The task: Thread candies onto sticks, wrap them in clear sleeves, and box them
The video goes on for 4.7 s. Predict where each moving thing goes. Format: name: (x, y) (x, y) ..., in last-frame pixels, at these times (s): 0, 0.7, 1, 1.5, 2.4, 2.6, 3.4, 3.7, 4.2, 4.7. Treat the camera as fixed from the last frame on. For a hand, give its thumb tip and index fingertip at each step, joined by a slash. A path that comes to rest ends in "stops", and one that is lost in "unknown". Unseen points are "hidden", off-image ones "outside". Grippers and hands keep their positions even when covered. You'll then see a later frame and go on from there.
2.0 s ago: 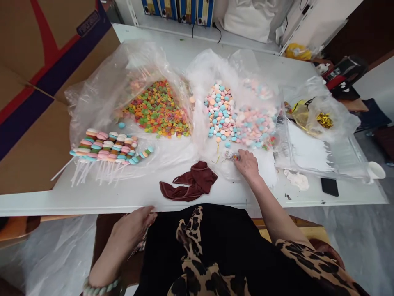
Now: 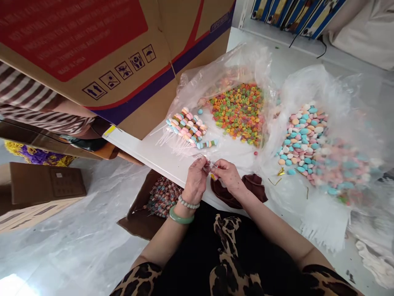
clear printed sleeve: (210, 169) (205, 159) (210, 165) (219, 157) (199, 158) (197, 152) (189, 147) (196, 146) (210, 164) (218, 155)
blue, green and orange candy skewer: (206, 145) (206, 145) (206, 145) (206, 145) (206, 145) (206, 145) (206, 145) (206, 145) (217, 154) (247, 153)
single blue candy: (200, 111) (200, 111) (200, 111) (200, 111) (200, 111) (200, 111) (201, 110) (223, 139) (228, 145) (228, 145)
left hand: (205, 156)/(204, 160) (202, 155)/(202, 159) (201, 157)/(200, 159) (214, 158)/(213, 160) (195, 154)/(193, 157) (196, 153)/(198, 158) (191, 158)/(189, 159) (190, 156)/(192, 158) (210, 172)/(208, 178) (213, 156)/(210, 152)
right hand: (211, 169)/(216, 170) (211, 165)/(214, 168) (210, 165)/(211, 168) (217, 161)/(218, 166) (204, 163)/(206, 169) (205, 160)/(207, 167) (206, 110)/(202, 109) (228, 138)/(224, 140) (209, 166)/(207, 168) (246, 167)/(242, 168)

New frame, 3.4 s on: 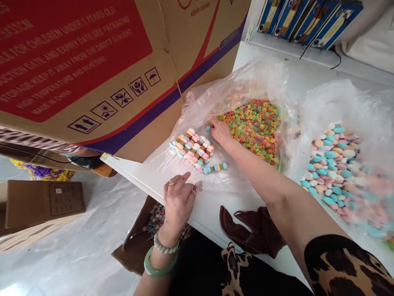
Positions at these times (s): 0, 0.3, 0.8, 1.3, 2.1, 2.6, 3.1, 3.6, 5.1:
clear printed sleeve: (197, 187) (206, 181) (217, 202) (222, 196) (238, 174) (239, 175) (241, 204) (251, 234) (258, 246)
blue, green and orange candy skewer: (215, 169) (215, 169) (227, 182) (264, 182) (257, 188) (258, 190) (257, 206) (255, 238) (270, 231)
single blue candy: (208, 128) (234, 164) (242, 174) (242, 174) hidden hidden hidden hidden hidden
left hand: (198, 189)/(196, 191) (196, 184)/(199, 188) (221, 207)/(219, 216) (224, 190)/(221, 183) (235, 172)/(240, 169) (245, 169)/(241, 174) (255, 196)/(250, 191) (261, 236)/(259, 229) (270, 252)/(262, 245)
right hand: (213, 128)/(209, 126) (240, 162)/(235, 164) (220, 202)/(218, 203) (264, 202)/(258, 200) (270, 203)/(267, 206) (273, 207)/(270, 210) (277, 231)/(271, 233) (271, 260)/(269, 265) (286, 268)/(284, 269)

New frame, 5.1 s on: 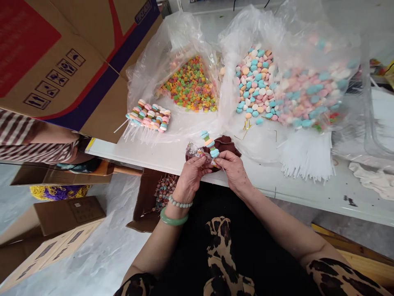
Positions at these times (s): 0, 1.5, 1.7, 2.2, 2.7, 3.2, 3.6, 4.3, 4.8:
clear printed sleeve: (197, 154) (191, 156) (194, 156) (196, 155) (197, 155) (181, 151) (176, 150) (178, 154) (179, 154)
blue, green and orange candy skewer: (210, 145) (209, 142) (215, 141) (213, 141) (215, 143) (208, 157) (211, 158) (205, 160) (212, 153)
left hand: (208, 155)/(208, 157) (190, 151)/(190, 153) (197, 152)/(199, 155) (206, 155)/(206, 157) (201, 152)/(201, 153) (183, 149)/(186, 149) (184, 150)/(185, 152) stops
right hand: (217, 158)/(220, 161) (210, 159)/(215, 160) (210, 158)/(214, 158) (211, 156)/(215, 157) (219, 157)/(219, 156) (221, 167)/(220, 171) (229, 166)/(222, 167) (222, 168)/(218, 172) (221, 165)/(222, 168)

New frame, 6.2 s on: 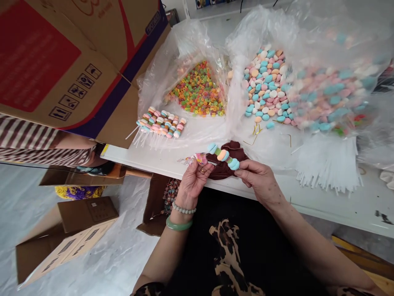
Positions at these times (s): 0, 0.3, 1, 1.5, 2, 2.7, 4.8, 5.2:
clear printed sleeve: (194, 160) (191, 160) (185, 160) (192, 159) (193, 156) (193, 152) (187, 157) (182, 152)
blue, green and orange candy skewer: (223, 155) (217, 162) (214, 169) (210, 172) (208, 171) (210, 165) (203, 164) (196, 160)
left hand: (197, 157)/(200, 159) (194, 157)/(200, 158) (192, 161)/(193, 162) (199, 165)/(204, 164) (201, 162)/(210, 162) (206, 163)/(213, 161) (185, 166)/(203, 162) (179, 151)/(184, 148)
right hand: (235, 170)/(237, 173) (229, 174)/(231, 177) (237, 175)/(228, 179) (221, 185)/(223, 186) (217, 185)/(222, 185) (220, 178)/(221, 183) (205, 179)/(209, 170) (205, 169)/(210, 173)

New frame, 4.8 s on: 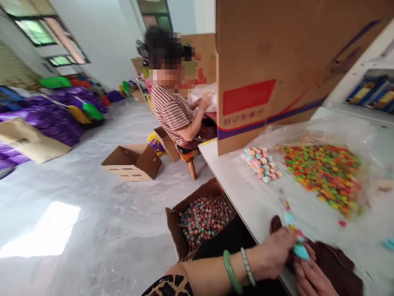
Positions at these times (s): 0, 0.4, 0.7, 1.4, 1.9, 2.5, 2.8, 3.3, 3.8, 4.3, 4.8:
clear printed sleeve: (289, 218) (290, 211) (299, 216) (273, 210) (286, 211) (285, 221) (298, 229) (303, 229) (301, 229) (298, 231) (295, 226)
blue, green and orange candy skewer: (297, 239) (297, 230) (303, 236) (291, 237) (290, 238) (293, 241) (305, 245) (311, 245) (316, 255) (311, 252) (309, 249)
left hand: (291, 228)/(301, 239) (293, 210)/(292, 208) (312, 232)/(306, 226) (267, 201)/(271, 206) (297, 222)/(290, 221) (300, 229)/(289, 226) (313, 239)/(303, 233) (317, 241)/(309, 237) (322, 251)/(314, 252) (320, 248)/(313, 250) (313, 241)/(307, 240)
right hand: (295, 259)/(297, 251) (309, 254)/(307, 261) (315, 262)/(311, 266) (307, 265)/(299, 267) (303, 266)/(299, 267) (303, 262)/(303, 256) (312, 256)/(304, 254) (321, 266)/(315, 259) (318, 261)/(318, 265) (316, 261)/(311, 262) (318, 260)/(310, 253)

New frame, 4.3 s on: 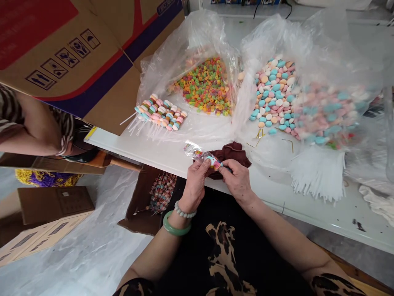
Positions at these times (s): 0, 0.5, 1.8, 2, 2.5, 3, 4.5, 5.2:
clear printed sleeve: (202, 156) (198, 154) (194, 149) (196, 148) (200, 153) (202, 153) (199, 156) (197, 154)
blue, green and orange candy skewer: (214, 164) (212, 163) (204, 159) (205, 156) (208, 163) (210, 162) (206, 162) (204, 160)
left hand: (212, 159)/(214, 162) (209, 157)/(210, 158) (198, 147)/(205, 150) (200, 149)/(207, 150) (203, 150)/(210, 151) (210, 154)/(217, 155) (205, 154)/(209, 155) (202, 152)/(209, 154)

